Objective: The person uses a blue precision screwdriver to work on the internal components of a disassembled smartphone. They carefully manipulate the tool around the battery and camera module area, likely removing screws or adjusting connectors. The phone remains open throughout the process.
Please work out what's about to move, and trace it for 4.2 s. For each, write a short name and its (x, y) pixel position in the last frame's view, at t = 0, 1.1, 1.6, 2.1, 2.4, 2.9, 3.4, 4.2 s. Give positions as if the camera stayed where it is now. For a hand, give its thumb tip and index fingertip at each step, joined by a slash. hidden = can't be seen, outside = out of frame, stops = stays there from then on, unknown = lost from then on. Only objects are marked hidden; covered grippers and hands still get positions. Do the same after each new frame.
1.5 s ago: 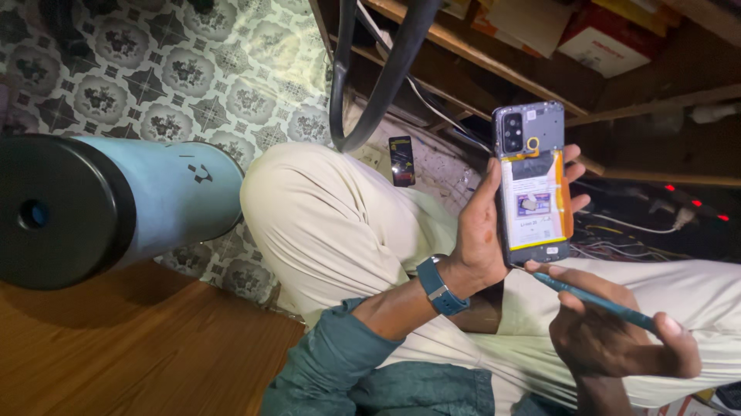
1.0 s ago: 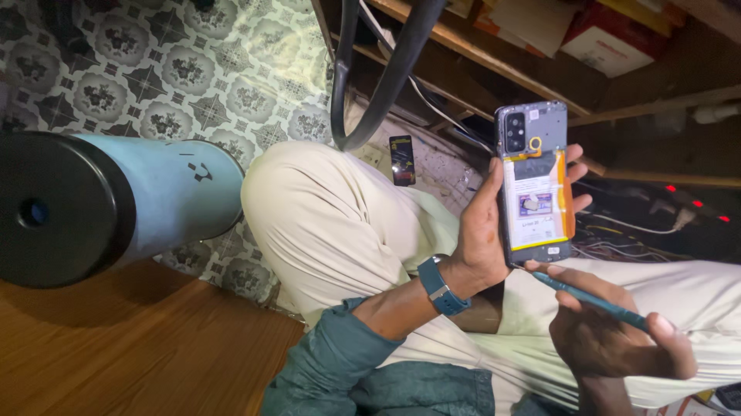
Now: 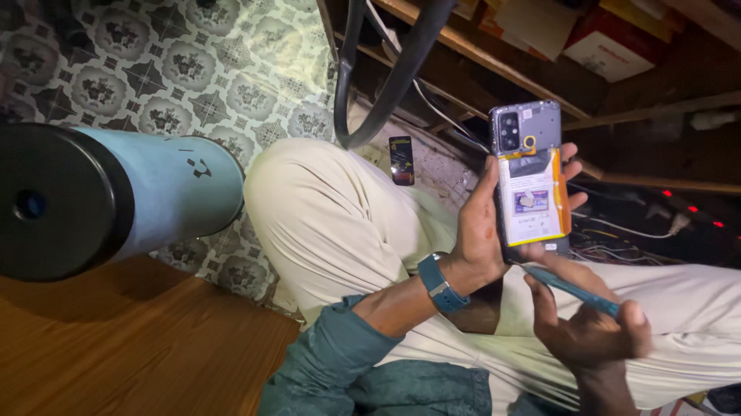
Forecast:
blue precision screwdriver: (567, 288) (554, 290) (542, 293) (563, 295) (559, 286) (553, 282) (562, 287) (548, 280)
right hand: (527, 274)/(614, 287) (523, 266)/(567, 270) (514, 272)/(537, 268) (547, 280)/(600, 295) (556, 272)/(616, 301) (522, 266)/(555, 268) (523, 263)/(614, 288) (529, 276)/(563, 263)

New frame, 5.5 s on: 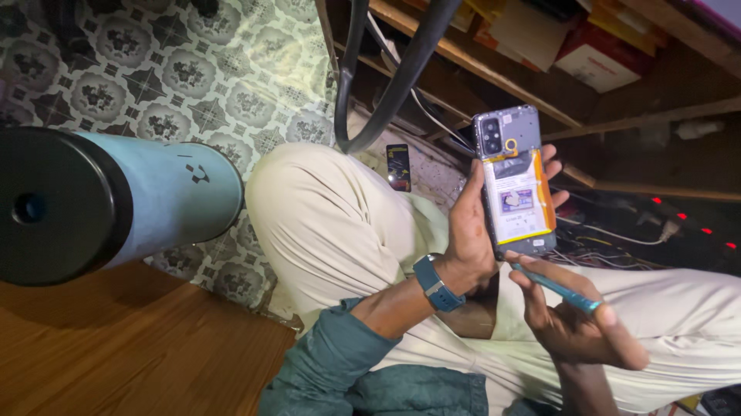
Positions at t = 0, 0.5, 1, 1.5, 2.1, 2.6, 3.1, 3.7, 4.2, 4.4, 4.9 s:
opened smartphone with exposed battery: (514, 183) (509, 183) (519, 187) (519, 185) (519, 190) (539, 201) (516, 200) (523, 200) (514, 193) (520, 196) (523, 198)
blue precision screwdriver: (552, 285) (553, 283) (570, 243) (627, 249) (600, 283) (580, 275) (590, 254) (621, 261) (707, 261) (674, 241) (668, 256)
left hand: (474, 161)/(533, 141) (469, 161)/(526, 142) (477, 162)/(541, 143) (479, 162)/(535, 138) (495, 176)/(542, 145) (520, 206)/(558, 167) (501, 186)/(542, 160) (549, 242)/(565, 180) (543, 231)/(543, 157) (548, 234)/(549, 163) (551, 234)/(552, 165)
right hand: (518, 268)/(587, 280) (529, 273)/(578, 265) (546, 237)/(551, 220) (599, 241)/(605, 245) (566, 258)/(574, 255) (563, 260)/(575, 249) (562, 262)/(555, 262) (587, 257)/(570, 248) (673, 248)/(735, 233) (664, 246)/outside (622, 260)/outside

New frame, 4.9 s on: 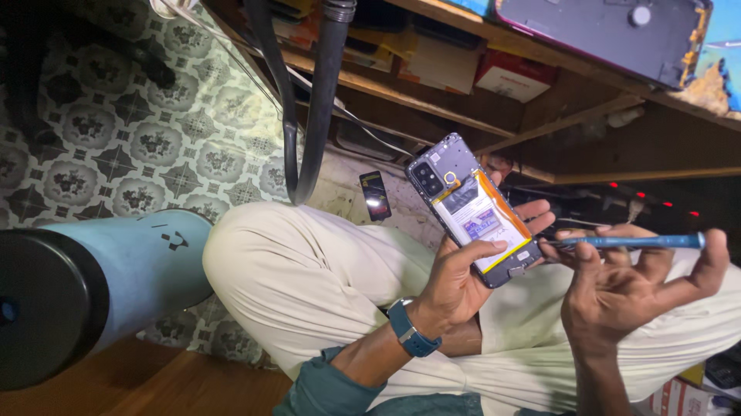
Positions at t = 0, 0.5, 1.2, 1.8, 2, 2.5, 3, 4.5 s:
opened smartphone with exposed battery: (474, 210) (472, 211) (468, 211) (481, 215) (485, 215) (488, 218) (497, 219) (484, 212)
blue precision screwdriver: (625, 243) (587, 251) (604, 228) (614, 236) (561, 254) (548, 242) (554, 253) (564, 256)
left hand: (503, 243)/(497, 173) (503, 243)/(506, 190) (498, 244)/(517, 197) (496, 253)/(511, 180) (495, 253)/(514, 184) (497, 250)/(520, 195) (500, 254)/(531, 205) (509, 262)/(517, 184)
right hand: (585, 252)/(704, 250) (560, 253)/(647, 247) (568, 242)/(660, 221) (585, 248)/(614, 218) (555, 254)/(555, 229) (547, 251)/(549, 230) (550, 252)/(555, 231) (552, 260)/(558, 255)

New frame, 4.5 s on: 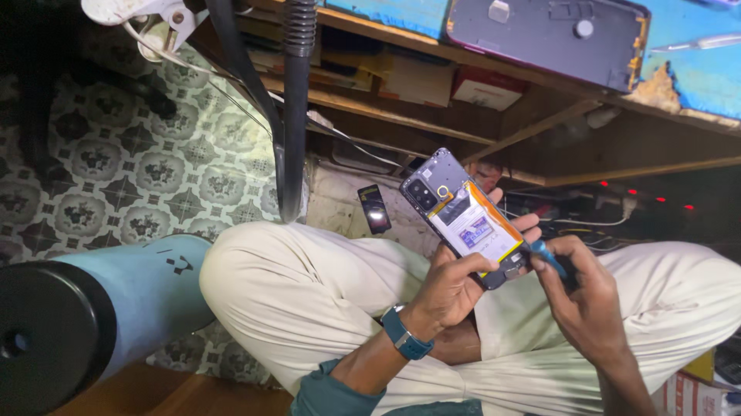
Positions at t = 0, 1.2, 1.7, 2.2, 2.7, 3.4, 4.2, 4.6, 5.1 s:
opened smartphone with exposed battery: (465, 220) (467, 222) (461, 200) (454, 193) (447, 189) stops
blue precision screwdriver: (550, 259) (564, 262) (641, 257) (610, 216) (585, 212) (584, 205) stops
left hand: (491, 268)/(496, 191) (491, 274)/(502, 195) (484, 262)/(493, 168) (482, 240)/(482, 161) (476, 229)/(475, 153) (468, 228)/(478, 155) stops
right hand: (538, 263)/(544, 257) (548, 262)/(546, 249) (597, 247)/(612, 233) (570, 226)/(689, 208) (552, 221)/(656, 202) (553, 217)/(655, 194) (551, 212)/(652, 186) stops

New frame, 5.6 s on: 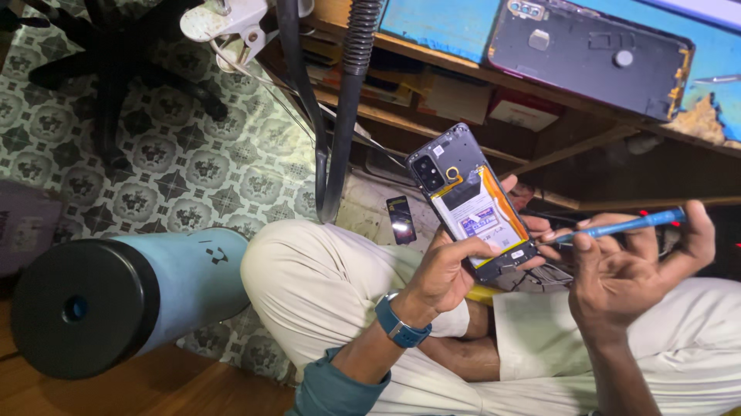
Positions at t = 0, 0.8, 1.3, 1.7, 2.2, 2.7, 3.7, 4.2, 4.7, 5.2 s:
blue precision screwdriver: (616, 228) (619, 226) (619, 239) (605, 246) (575, 252) (576, 252) (586, 256) (628, 236) (606, 252) (626, 244)
right hand: (582, 240)/(685, 219) (585, 241)/(691, 226) (585, 245)/(696, 241) (571, 245)/(674, 252) (552, 249)/(629, 249) (547, 252)/(619, 250) (551, 260)/(633, 245) (576, 247)/(697, 221) (568, 254)/(674, 245) (581, 257)/(704, 243)

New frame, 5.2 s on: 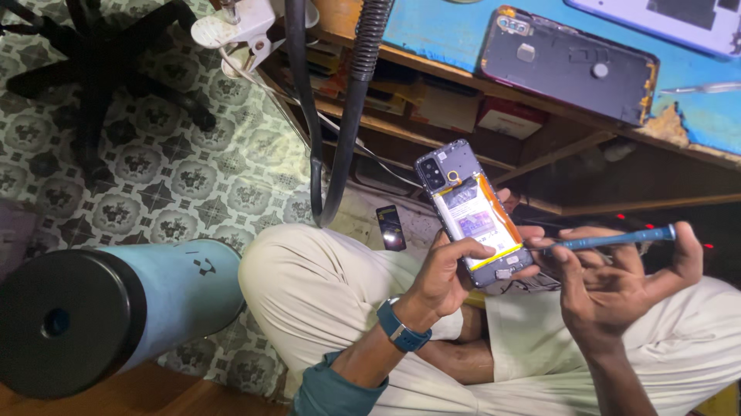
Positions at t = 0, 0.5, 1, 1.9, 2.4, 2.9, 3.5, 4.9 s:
blue precision screwdriver: (603, 240) (566, 251) (570, 244) (587, 249) (557, 247) (588, 248) (572, 247) (558, 239)
right hand: (564, 255)/(670, 237) (541, 255)/(601, 253) (545, 258)/(613, 234) (559, 255)/(605, 234) (540, 259)/(595, 239) (558, 259)/(594, 237) (567, 249)/(628, 241) (564, 258)/(582, 219)

